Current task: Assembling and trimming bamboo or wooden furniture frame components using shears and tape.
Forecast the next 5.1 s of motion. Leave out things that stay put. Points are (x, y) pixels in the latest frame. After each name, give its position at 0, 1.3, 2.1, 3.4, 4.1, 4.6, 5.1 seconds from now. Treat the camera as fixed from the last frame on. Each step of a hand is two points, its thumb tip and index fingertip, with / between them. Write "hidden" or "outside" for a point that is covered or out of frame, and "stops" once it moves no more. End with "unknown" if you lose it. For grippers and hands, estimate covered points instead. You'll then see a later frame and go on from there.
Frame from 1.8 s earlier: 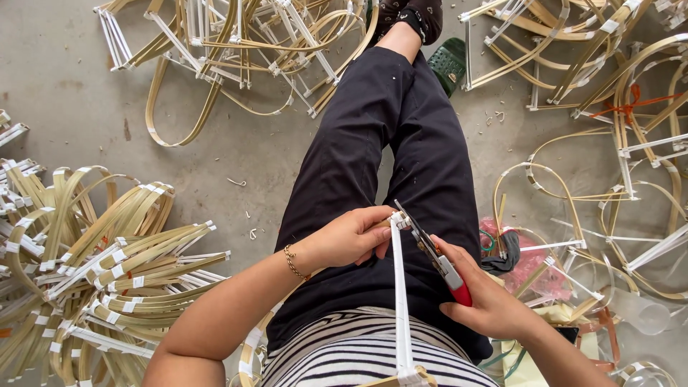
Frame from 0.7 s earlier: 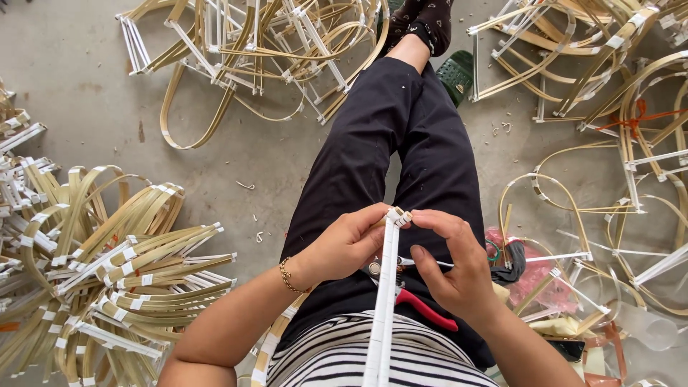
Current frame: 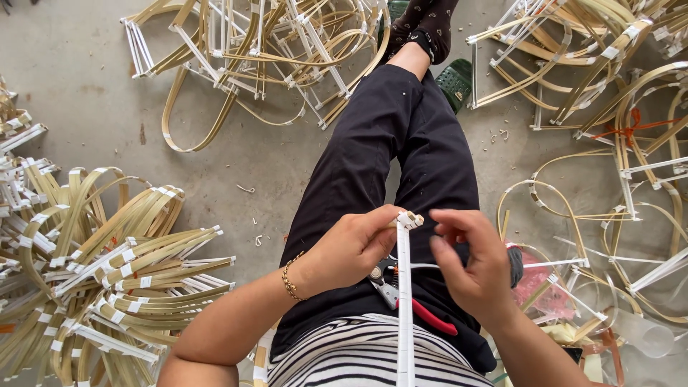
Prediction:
red-handled pruning shears: (396, 292) (396, 292) (435, 259) (422, 246) (392, 248) stops
U-shaped bamboo frame with white crossbar: (402, 306) (382, 280) (345, 294) (349, 312) (231, 38) (233, 19) (233, 19)
left hand: (396, 232)/(410, 217) (407, 211)/(431, 188) (369, 192)/(390, 175) (384, 222)/(398, 218) (228, 77)/(211, 64) (375, 163)/(370, 129) (378, 170)/(372, 142)
right hand: (435, 242)/(434, 216) (446, 203)/(443, 194) (449, 293)/(438, 265) (422, 277)/(422, 238) (440, 244)/(447, 209) (481, 190)/(491, 186) (620, 57)/(679, 65)

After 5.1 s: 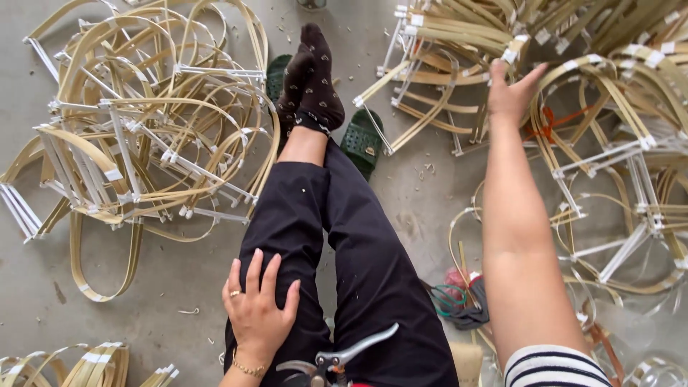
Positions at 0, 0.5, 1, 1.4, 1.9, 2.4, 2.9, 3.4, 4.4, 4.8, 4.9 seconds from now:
bundle of bamboo frames: (451, 70) (456, 52) (449, 68) (434, 147) (423, 203) stops
U-shaped bamboo frame with white crossbar: hidden hidden hidden hidden (460, 223) (427, 317) (361, 368) (369, 262) (400, 267) (394, 269) (407, 291)
dark gray cloth with red trim: (464, 304) (464, 304) (464, 304) (464, 304) (464, 304) (464, 304) (464, 304) (464, 304) (362, 284) (361, 276) (392, 221)
left hand: (295, 283)/(276, 257) (297, 300)/(277, 277) (296, 302)/(277, 279) (295, 271)/(277, 247) (301, 262)/(283, 238) (344, 304)/(331, 265) (324, 307)/(339, 302) (327, 294)/(338, 274) (364, 342)/(372, 303) (353, 353)/(369, 321) (349, 357)/(365, 322)
right hand: (495, 65)/(549, 58) outside (455, 50)/(490, 32) (435, 157)/(448, 155) (460, 215)/(458, 206) outside outside (507, 339)/(492, 298) (377, 308)/(389, 258) (389, 251)/(399, 207) (400, 219)/(409, 192)

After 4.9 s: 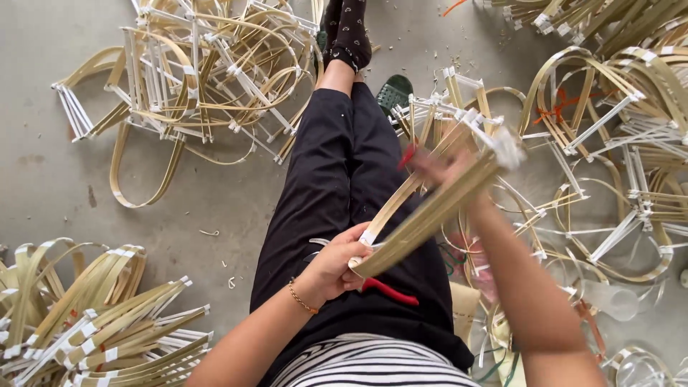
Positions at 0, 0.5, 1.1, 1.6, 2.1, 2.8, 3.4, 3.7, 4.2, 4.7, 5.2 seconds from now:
red-handled pruning shears: (372, 284) (372, 284) (372, 284) (372, 284) (372, 284) (372, 284) (372, 284) (372, 284) (372, 284) (372, 284) (372, 257)
U-shaped bamboo frame with white crossbar: (430, 199) (389, 123) (458, 198) (435, 183) (430, 183) (436, 207) (352, 191) (411, 156) (364, 233) (372, 244) (306, 297)
dark gray cloth with red trim: (417, 161) (401, 220) (404, 214) (421, 150) (383, 207) (386, 183) (461, 229) hidden hidden hidden hidden
left hand: (371, 249)/(387, 227) (322, 186)/(309, 162) (371, 236)/(380, 211) (373, 242)/(385, 217) (373, 243)/(384, 226) (370, 232)/(378, 221) (352, 210)/(356, 197) (363, 207)/(357, 203) (306, 194)/(292, 164) (303, 188)/(304, 168) (295, 189)/(309, 189)
right hand: (429, 147)/(438, 129) (409, 214)/(396, 192) (417, 190)/(410, 171) (392, 170)/(422, 132) (386, 193)/(392, 169) (381, 177)/(388, 172) (449, 228)/(455, 210) (432, 226)/(446, 184) (420, 232)/(408, 224) (421, 278)/(413, 259) (386, 284)/(383, 225)

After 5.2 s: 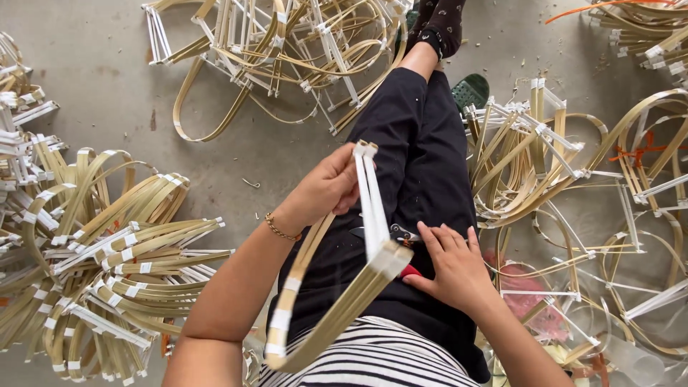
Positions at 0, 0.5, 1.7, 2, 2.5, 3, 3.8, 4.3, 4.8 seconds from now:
red-handled pruning shears: (402, 249) (484, 256) (468, 255) (425, 269) (433, 257) (394, 245) (396, 257) stops
U-shaped bamboo frame with white crossbar: (339, 263) (340, 303) (350, 309) (349, 302) (348, 299) (319, 114) (244, 38) hidden hidden
U-shaped bamboo frame with white crossbar: hidden hidden hidden hidden hidden hidden (578, 215) (456, 194) (505, 201)
left hand: (358, 159)/(369, 163) (377, 221)/(389, 235) (392, 240)/(398, 250) (391, 237)/(395, 247) (390, 231)/(393, 242) (262, 73)/(271, 82) (391, 195)/(390, 179) (408, 184)/(417, 172) (382, 175)/(377, 137)
right hand: (407, 279)/(422, 222) (470, 300)/(460, 278) (444, 294)/(443, 273) (431, 294)/(435, 278) (436, 283)/(440, 265) (398, 273)/(406, 229) (586, 252)/(606, 231) (527, 294)/(527, 247) (526, 241)/(549, 211)

